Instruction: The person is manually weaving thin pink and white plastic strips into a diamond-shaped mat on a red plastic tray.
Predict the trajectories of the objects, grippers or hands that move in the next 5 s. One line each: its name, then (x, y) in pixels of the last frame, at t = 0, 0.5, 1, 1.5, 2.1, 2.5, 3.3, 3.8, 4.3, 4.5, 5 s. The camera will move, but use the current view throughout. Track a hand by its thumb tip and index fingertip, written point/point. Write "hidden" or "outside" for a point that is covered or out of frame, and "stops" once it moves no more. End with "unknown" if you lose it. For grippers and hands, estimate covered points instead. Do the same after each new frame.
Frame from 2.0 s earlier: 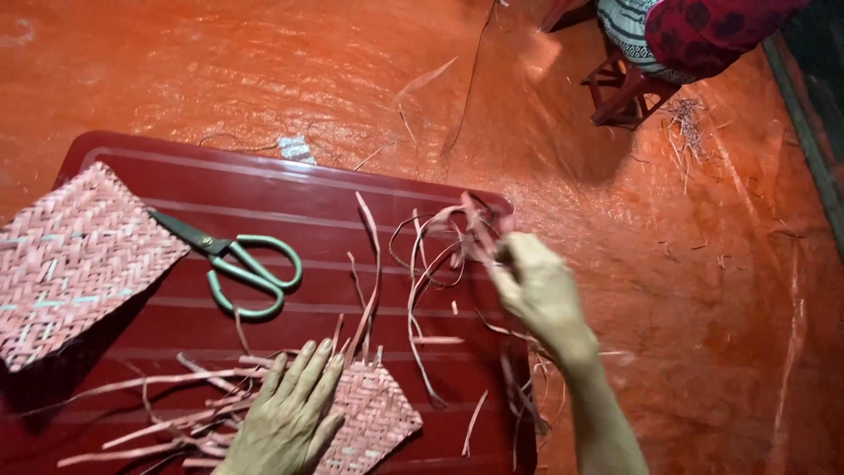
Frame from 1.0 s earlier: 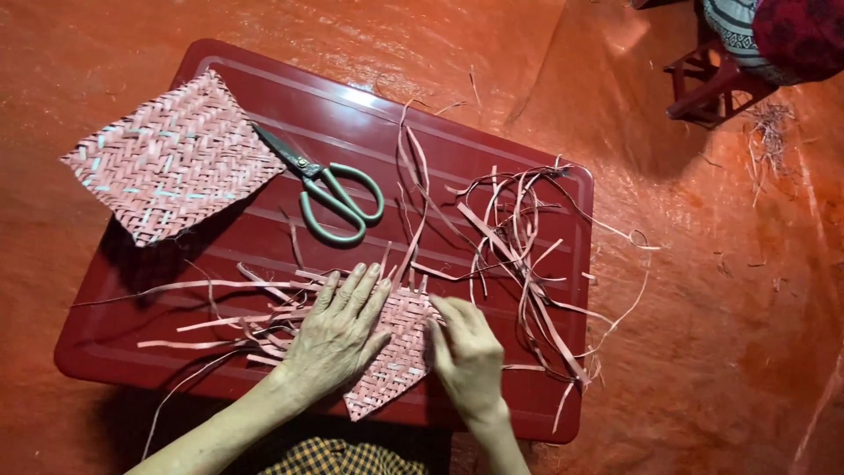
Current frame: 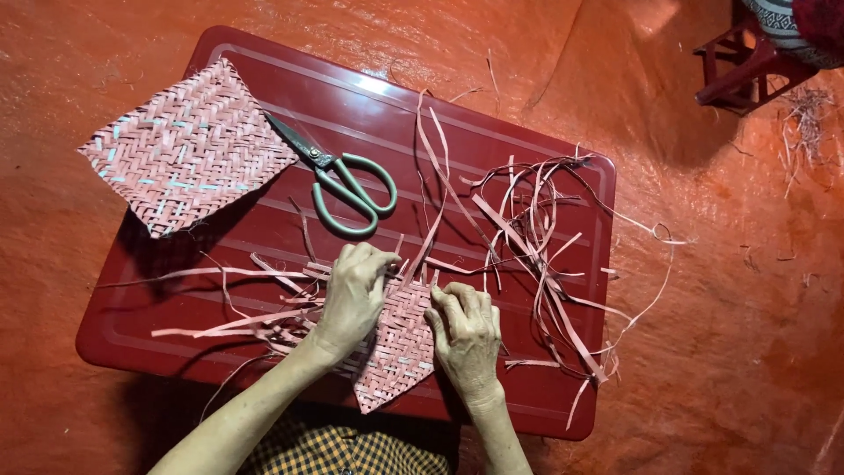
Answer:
single pink strip: hidden hidden (547, 247) (559, 244) (587, 225) (636, 206) (448, 184) (452, 189) (436, 177) (431, 170) (432, 167)
left hand: (376, 271)/(395, 256) (369, 306)/(393, 278) (395, 317)/(394, 280) (397, 318)/(396, 281) (393, 316)/(394, 280) (395, 317)/(391, 277) (375, 299)/(385, 292) stops
right hand: (427, 309)/(436, 293) (428, 312)/(433, 293) (549, 303)/(561, 310) (561, 324)/(562, 315) (581, 306)/(580, 303) (598, 299)/(606, 285) (407, 277)/(412, 273) (401, 279)/(410, 281) (391, 285)/(395, 287) (392, 281)/(396, 282) (392, 269)/(396, 265)

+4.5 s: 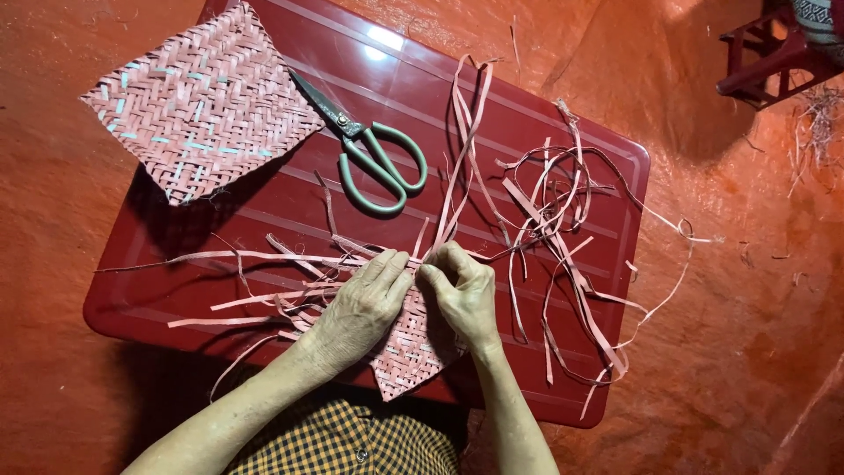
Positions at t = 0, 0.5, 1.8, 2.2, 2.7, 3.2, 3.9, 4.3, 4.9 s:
partly woven pink mat: (409, 334) (410, 334) (420, 339) (415, 339) (416, 338) (418, 338) (421, 330) stops
single pink strip: (470, 152) (472, 148) (488, 168) (437, 341) (448, 294) (441, 183) (437, 174) stops
left hand: (397, 285)/(413, 277) (399, 286)/(412, 279) (412, 287)/(415, 292) (407, 288)/(412, 297) (414, 282)/(419, 283) (422, 286)/(428, 281) (424, 298)/(431, 278) (412, 292)/(444, 267) (421, 299)/(446, 267)
right hand: (418, 267)/(423, 269) (419, 255)/(424, 252) (438, 272)/(417, 255) (416, 260)/(401, 248) (441, 263)/(439, 260) (440, 266)/(431, 253) (443, 281)/(454, 271) (481, 270)/(485, 265) (495, 245)/(498, 247)

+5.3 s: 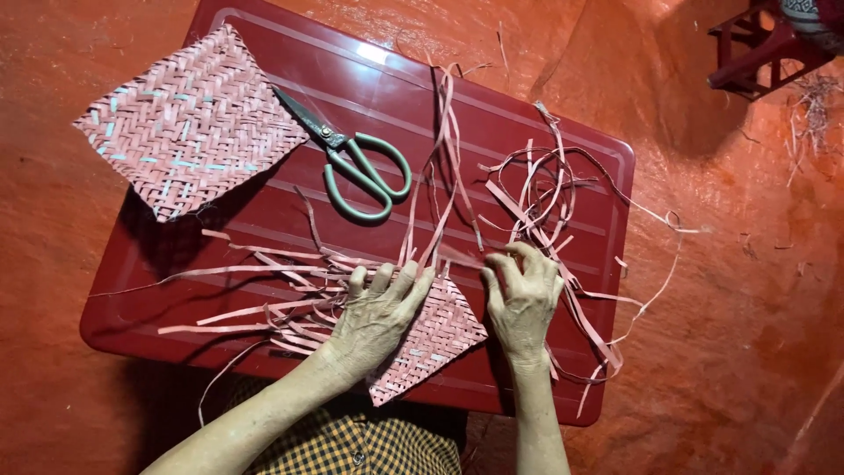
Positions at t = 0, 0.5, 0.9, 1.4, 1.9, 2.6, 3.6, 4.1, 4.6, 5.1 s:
single pink strip: (464, 191) (459, 180) (605, 95) (606, 206) (564, 227) (444, 167) (501, 176) (492, 171) (489, 174) (496, 172)
left hand: (419, 310)/(431, 274) (407, 304)/(432, 273) (406, 304)/(430, 273) (410, 302)/(434, 271) (416, 304)/(433, 285) (418, 306)/(433, 287) (400, 297)/(434, 267) stops
right hand: (485, 267)/(491, 260) (467, 222)/(482, 213) (538, 245)/(553, 235) (464, 270)/(466, 266) (444, 270)/(441, 270) (431, 276)/(430, 277) (452, 254)/(455, 259) (447, 260)/(455, 264) (448, 254)/(454, 263) (474, 260)/(466, 248)

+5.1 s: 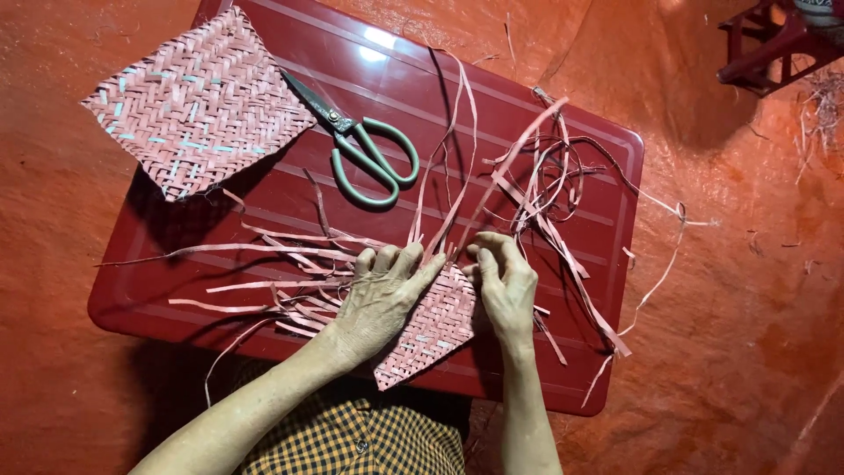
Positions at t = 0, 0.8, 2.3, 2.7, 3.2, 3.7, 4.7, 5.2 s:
partly woven pink mat: (427, 323) (416, 323) (412, 324) (411, 328) (410, 327) (409, 324) (423, 327) (420, 327)
left hand: (411, 282)/(445, 260) (398, 292)/(430, 250) (403, 194)/(396, 191) (430, 258)/(420, 253) (422, 254)/(415, 249) (416, 215)/(421, 206) (424, 271)/(432, 265) (430, 274)/(438, 267)
right hand: (483, 249)/(476, 237) (446, 266)/(445, 259) (451, 279)/(437, 266) (445, 280)/(435, 267) (448, 278)/(436, 267) (452, 286)/(439, 264) (466, 241)/(455, 228) (447, 248)/(452, 244)

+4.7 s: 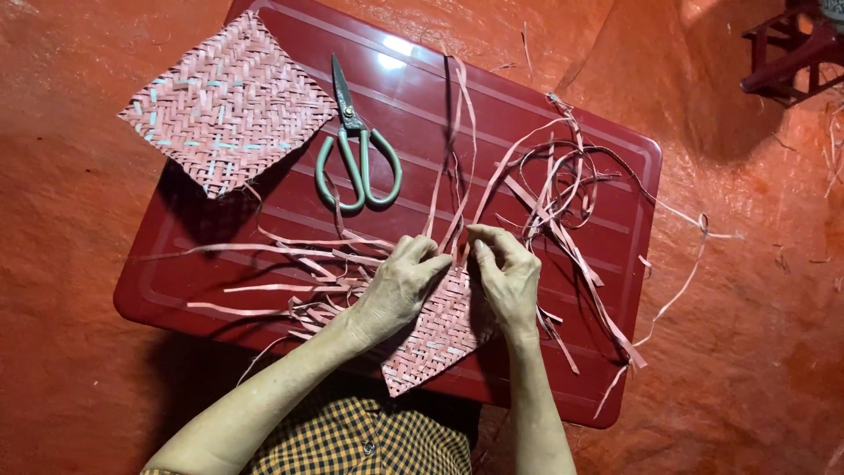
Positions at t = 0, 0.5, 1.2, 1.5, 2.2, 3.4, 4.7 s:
single pink strip: hidden hidden (607, 259) (644, 295) (621, 323) (621, 269) (615, 211)
right hand: (478, 244)/(468, 230) (460, 251)/(465, 247) (608, 275)/(608, 273) (640, 259)/(633, 252) (603, 352)/(592, 347) (586, 297)/(597, 291) (597, 243)/(618, 230)

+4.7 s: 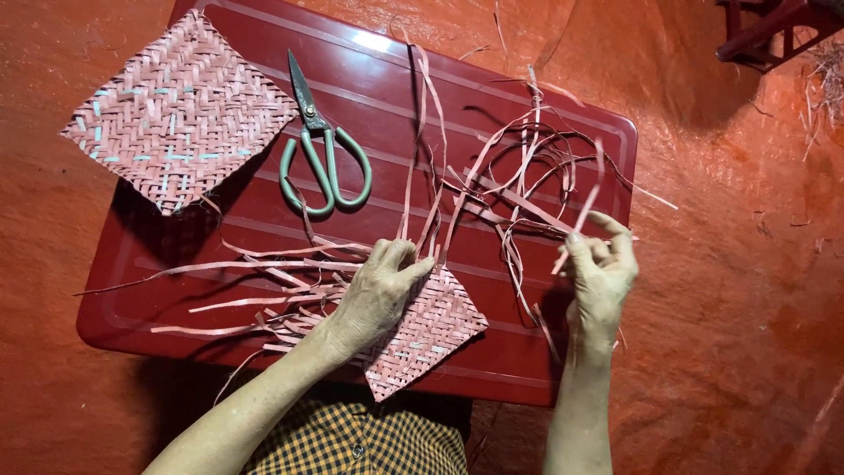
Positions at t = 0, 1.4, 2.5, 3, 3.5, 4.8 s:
single pink strip: (591, 198) (608, 161) (430, 265) (492, 251) (496, 238) (450, 281)
left hand: (406, 275)/(430, 267) (402, 267)/(429, 254) (429, 280)/(424, 277) (420, 272)/(423, 277) (424, 283)/(424, 283) (386, 264)/(420, 243)
right hand: (575, 232)/(595, 217) (634, 183)/(643, 183) (448, 282)/(451, 282) (494, 261)/(496, 267) (475, 240)/(476, 243) (470, 301)/(490, 312)

